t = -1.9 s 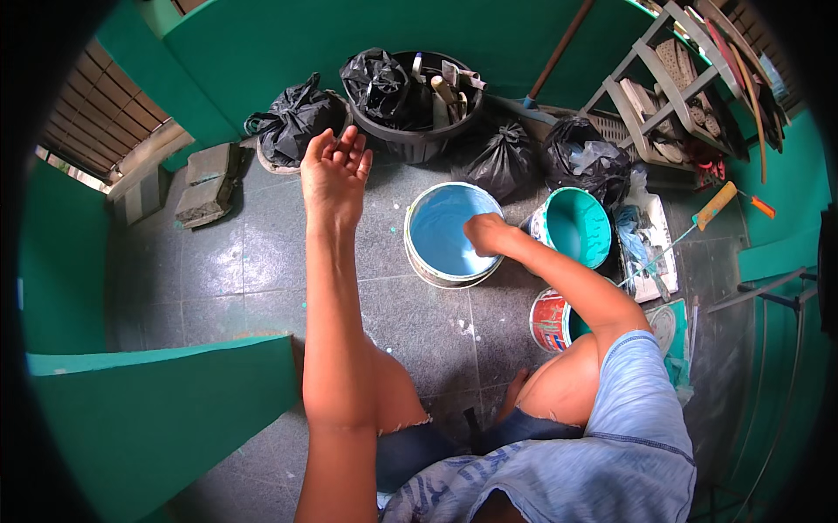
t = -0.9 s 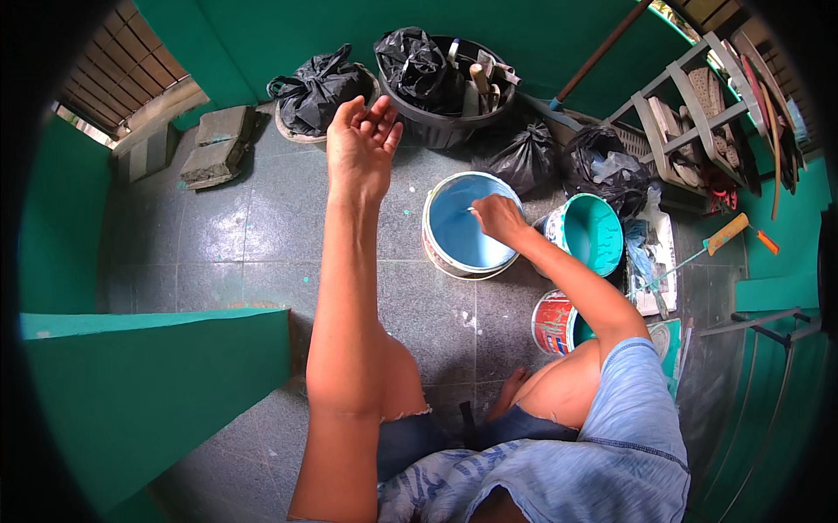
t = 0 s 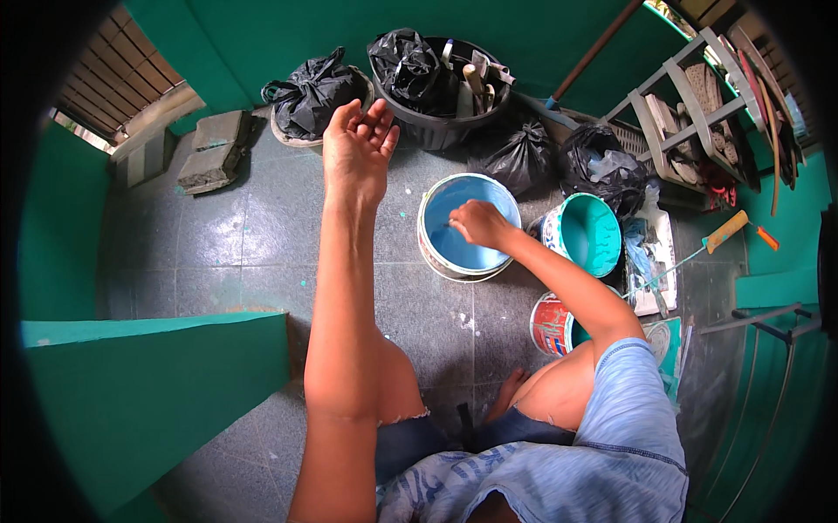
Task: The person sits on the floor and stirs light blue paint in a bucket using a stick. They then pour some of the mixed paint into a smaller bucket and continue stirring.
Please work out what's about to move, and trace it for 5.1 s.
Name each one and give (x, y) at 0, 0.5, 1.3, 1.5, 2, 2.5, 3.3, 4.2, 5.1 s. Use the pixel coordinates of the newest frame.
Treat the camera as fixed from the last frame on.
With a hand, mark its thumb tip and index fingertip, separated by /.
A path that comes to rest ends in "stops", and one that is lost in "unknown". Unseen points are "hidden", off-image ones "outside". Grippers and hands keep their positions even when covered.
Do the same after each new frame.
flat paint stirring stick: (449, 225) (455, 252) (442, 239) (471, 253) (463, 233) (455, 214) (465, 216) hidden (466, 214)
right hand: (455, 224)/(459, 222) (461, 252)/(466, 248) (447, 240)/(453, 242) (477, 253)/(481, 252) (488, 231)/(490, 232) (460, 218)/(463, 217) (467, 217)/(474, 222) (483, 232)/(492, 230) (474, 212)/(477, 216)

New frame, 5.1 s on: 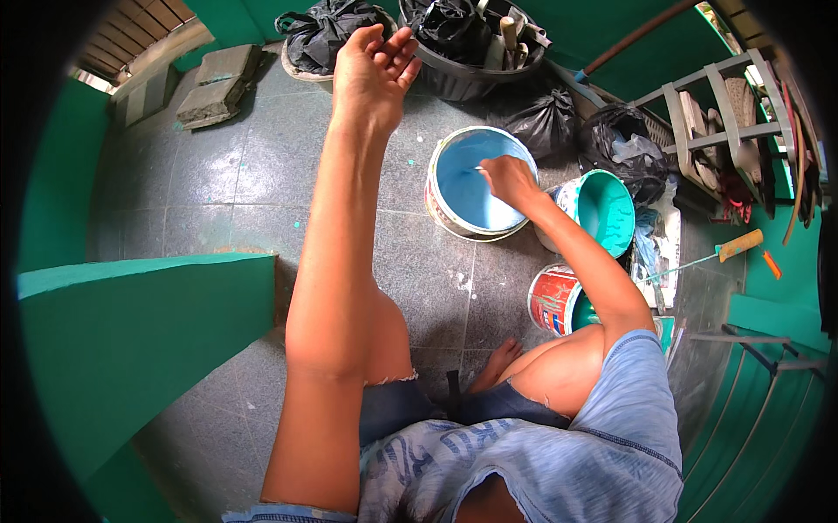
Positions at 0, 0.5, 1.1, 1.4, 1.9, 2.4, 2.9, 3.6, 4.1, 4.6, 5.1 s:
flat paint stirring stick: (479, 170) (463, 180) (461, 185) (468, 182) (478, 177) (488, 172) (471, 208) (485, 198) (480, 213) (486, 192) (493, 173)
right hand: (488, 170)/(491, 174) (467, 178)/(471, 182) (469, 185)/(475, 189) (491, 199)/(497, 199) (495, 198)/(497, 195) (492, 174)/(498, 177) (475, 210)/(480, 211) (494, 190)/(498, 191) (489, 209)/(493, 210) (475, 212)/(477, 213) (503, 178)/(503, 182)

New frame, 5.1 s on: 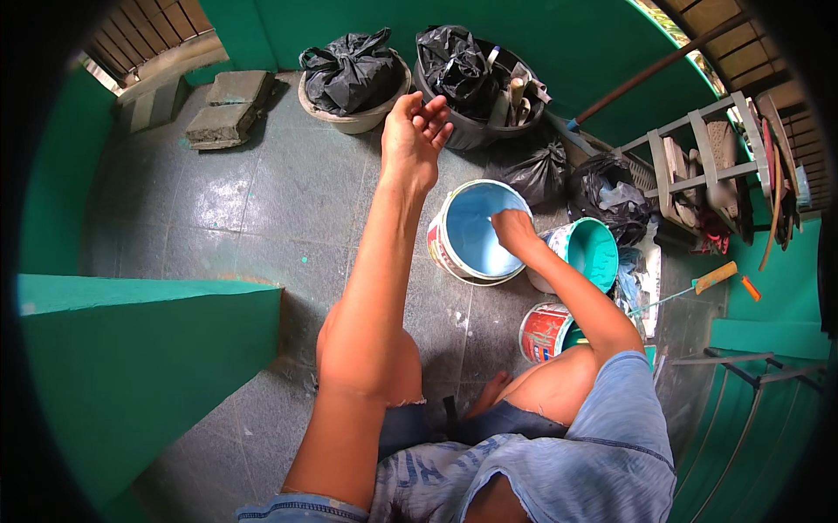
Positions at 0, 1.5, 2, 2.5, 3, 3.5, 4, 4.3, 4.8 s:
flat paint stirring stick: (491, 218) (476, 217) (470, 226) (472, 252) (471, 230) (473, 230) (472, 230) (494, 241) (467, 243)
right hand: (501, 224)/(500, 227) (482, 223)/(485, 225) (474, 228)/(477, 230) (477, 251)/(482, 254) (473, 235)/(479, 237) (476, 232)/(483, 238) (476, 233)/(480, 235) (500, 238)/(505, 239) (473, 244)/(476, 245)

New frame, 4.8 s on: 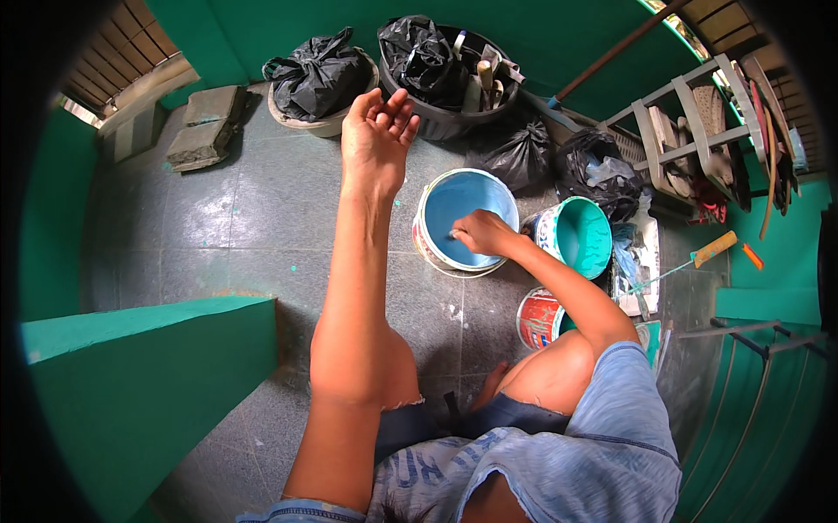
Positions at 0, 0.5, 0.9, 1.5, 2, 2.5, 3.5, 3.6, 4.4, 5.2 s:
flat paint stirring stick: (453, 235) (465, 221) (475, 211) (471, 225) (468, 237) (468, 244) (473, 247) (459, 245) (479, 225) (464, 252)
right hand: (459, 236)/(462, 237) (488, 242)/(490, 241) (482, 214)/(484, 215) (478, 235)/(483, 233) (474, 231)/(478, 232) (472, 240)/(476, 239) (475, 237)/(478, 238) (469, 237)/(473, 239) (486, 225)/(488, 225) (466, 250)/(468, 249)

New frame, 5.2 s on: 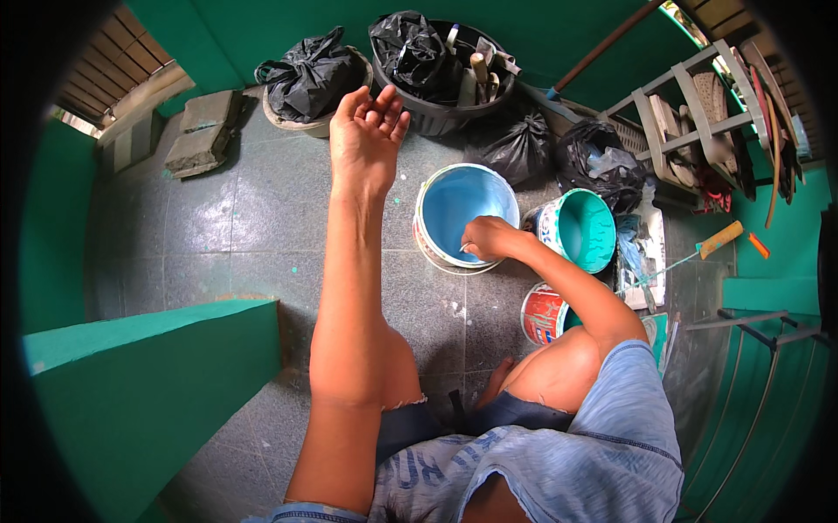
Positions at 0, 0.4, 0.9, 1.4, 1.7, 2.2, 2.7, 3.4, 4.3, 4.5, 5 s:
flat paint stirring stick: (465, 248) (454, 202) (457, 209) (462, 201) (467, 239) (456, 226) (459, 217) hidden (468, 238) (466, 195) (467, 218)
right hand: (466, 246)/(469, 245) (462, 211)/(465, 211) (463, 210)/(464, 213) (471, 207)/(472, 209) (472, 226)/(474, 229) (464, 218)/(463, 224) (467, 216)/(465, 219) (481, 224)/(481, 224) (473, 227)/(472, 228) (474, 204)/(475, 206) (482, 217)/(482, 218)

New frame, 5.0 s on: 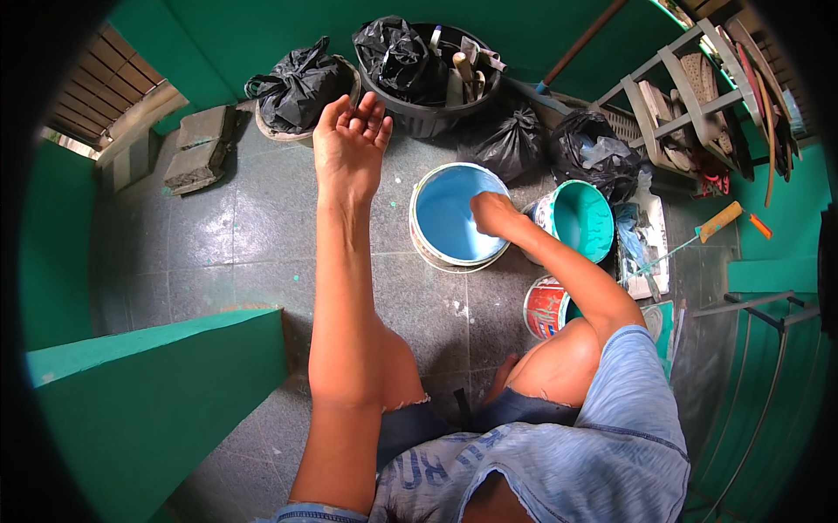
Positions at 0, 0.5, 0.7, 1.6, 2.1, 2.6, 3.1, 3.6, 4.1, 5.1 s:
flat paint stirring stick: (462, 217) (464, 239) (466, 195) (519, 174) (495, 188) (471, 201) (455, 197) (445, 191) (439, 181) (444, 187)
small white bucket with teal interior: (575, 222) (575, 222) (575, 222) (575, 222) (575, 222) (575, 222) (568, 223) (562, 213) (574, 204) (555, 184)
left hand: (343, 97)/(351, 104) (338, 97)/(347, 104) (341, 96)/(351, 103) (359, 91)/(366, 98) (466, 145)/(462, 127) (469, 191)/(477, 178) (457, 192)/(452, 180) (439, 184)/(435, 173) (436, 174)/(432, 166) (441, 175)/(441, 166)
right hand: (478, 215)/(478, 216) (470, 221)/(469, 225) (471, 202)/(474, 205) (557, 173)/(554, 169) (520, 182)/(522, 175) (483, 191)/(484, 186) (603, 213)/(617, 210) (599, 221)/(598, 227) (617, 195)/(630, 201) (595, 160)/(601, 153)

